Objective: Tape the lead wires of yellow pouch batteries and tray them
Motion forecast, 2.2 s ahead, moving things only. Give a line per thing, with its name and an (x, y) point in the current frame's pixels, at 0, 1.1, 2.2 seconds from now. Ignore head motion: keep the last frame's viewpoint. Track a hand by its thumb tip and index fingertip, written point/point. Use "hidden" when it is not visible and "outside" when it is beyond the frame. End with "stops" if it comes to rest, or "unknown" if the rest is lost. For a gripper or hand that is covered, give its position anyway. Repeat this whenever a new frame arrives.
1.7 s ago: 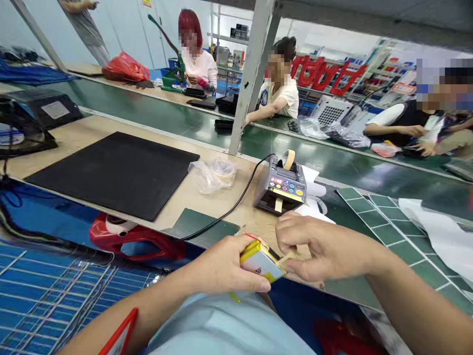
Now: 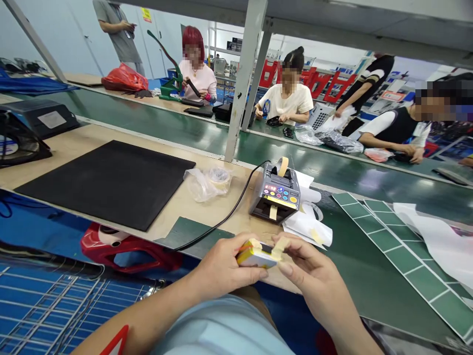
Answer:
yellow pouch battery pack: (257, 255) (260, 268) (259, 258)
beige tape strip: (280, 247) (278, 262) (277, 260)
right hand: (278, 262)/(275, 249) (287, 270)/(283, 271) (277, 267)/(272, 252)

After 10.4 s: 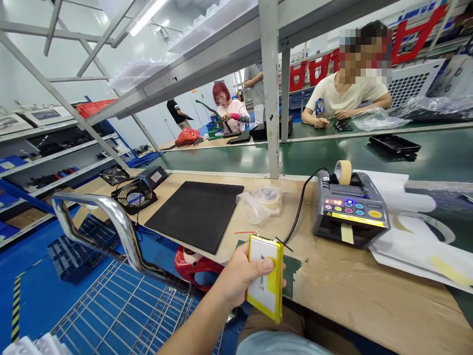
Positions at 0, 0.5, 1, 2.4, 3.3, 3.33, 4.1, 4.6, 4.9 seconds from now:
yellow pouch battery pack: (265, 277) (285, 254) (315, 275) (336, 343) (349, 326) (349, 327) (352, 329) (336, 305) (341, 294)
beige tape strip: (347, 234) (347, 234) (388, 208) (360, 308) (369, 313) (370, 314) (370, 313) (351, 296) (350, 283)
left hand: (275, 262)/(274, 253) (303, 256)/(288, 240) (346, 285)/(323, 259) outside/(357, 345) outside/(351, 336) outside/(352, 337) outside/(349, 336) (362, 342)/(352, 314) (367, 325)/(356, 295)

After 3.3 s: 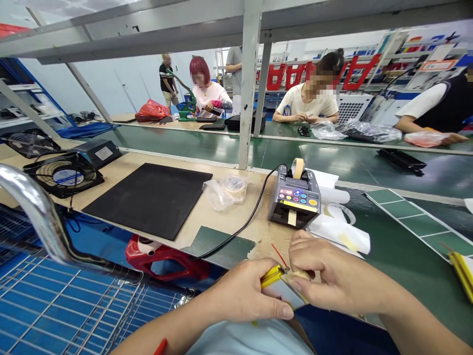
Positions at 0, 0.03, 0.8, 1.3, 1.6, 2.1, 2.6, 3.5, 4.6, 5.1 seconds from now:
yellow pouch battery pack: (282, 288) (282, 288) (283, 290) (275, 274) (280, 264) (280, 265) (281, 267) (280, 259) (285, 271) (282, 273)
beige tape strip: (297, 276) (297, 277) (297, 276) (287, 266) (288, 256) (289, 258) (290, 265) (289, 248) (294, 269) (285, 263)
left hand: (292, 321)/(282, 294) (292, 321)/(283, 295) (293, 321)/(281, 295) (289, 297)/(285, 278) (294, 284)/(290, 264) (290, 277)/(291, 256) (292, 279)/(293, 266) (289, 269)/(286, 261) (298, 302)/(296, 278) (295, 291)/(294, 277)
right hand: (292, 279)/(317, 282) (292, 279)/(317, 282) (292, 276)/(318, 282) (292, 271)/(293, 236) (292, 267)/(281, 244) (289, 271)/(289, 265) (292, 264)/(289, 263) (300, 262)/(291, 253) (303, 264)/(297, 273) (299, 286)/(284, 264)

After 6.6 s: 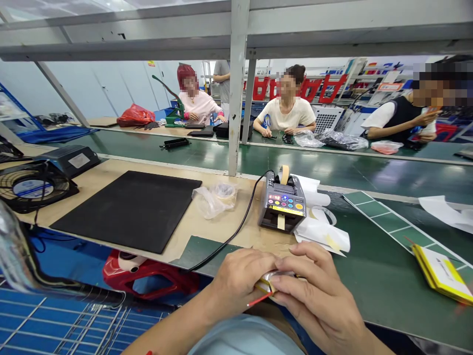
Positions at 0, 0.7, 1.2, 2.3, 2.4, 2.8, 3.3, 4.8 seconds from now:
yellow pouch battery pack: (268, 283) (245, 269) (258, 287) (259, 265) (260, 266) (262, 272) (264, 271) (276, 283)
beige tape strip: hidden (240, 244) (253, 262) (258, 258) (258, 259) (259, 264) (260, 262) (276, 286)
beige tape strip: (281, 222) (282, 221) (296, 275) (280, 257) (282, 258) (289, 261) (286, 266) (293, 277)
left hand: (286, 296)/(285, 271) (259, 266)/(249, 253) (270, 306)/(266, 282) (273, 279)/(267, 264) (274, 280)/(268, 265) (276, 293)/(270, 269) (277, 291)/(270, 273) (281, 287)/(288, 271)
right hand: (284, 287)/(273, 282) (280, 223)/(277, 229) (295, 275)/(319, 274) (282, 260)/(272, 245) (278, 266)/(272, 252) (283, 273)/(285, 271) (284, 265)/(281, 262) (299, 282)/(294, 283)

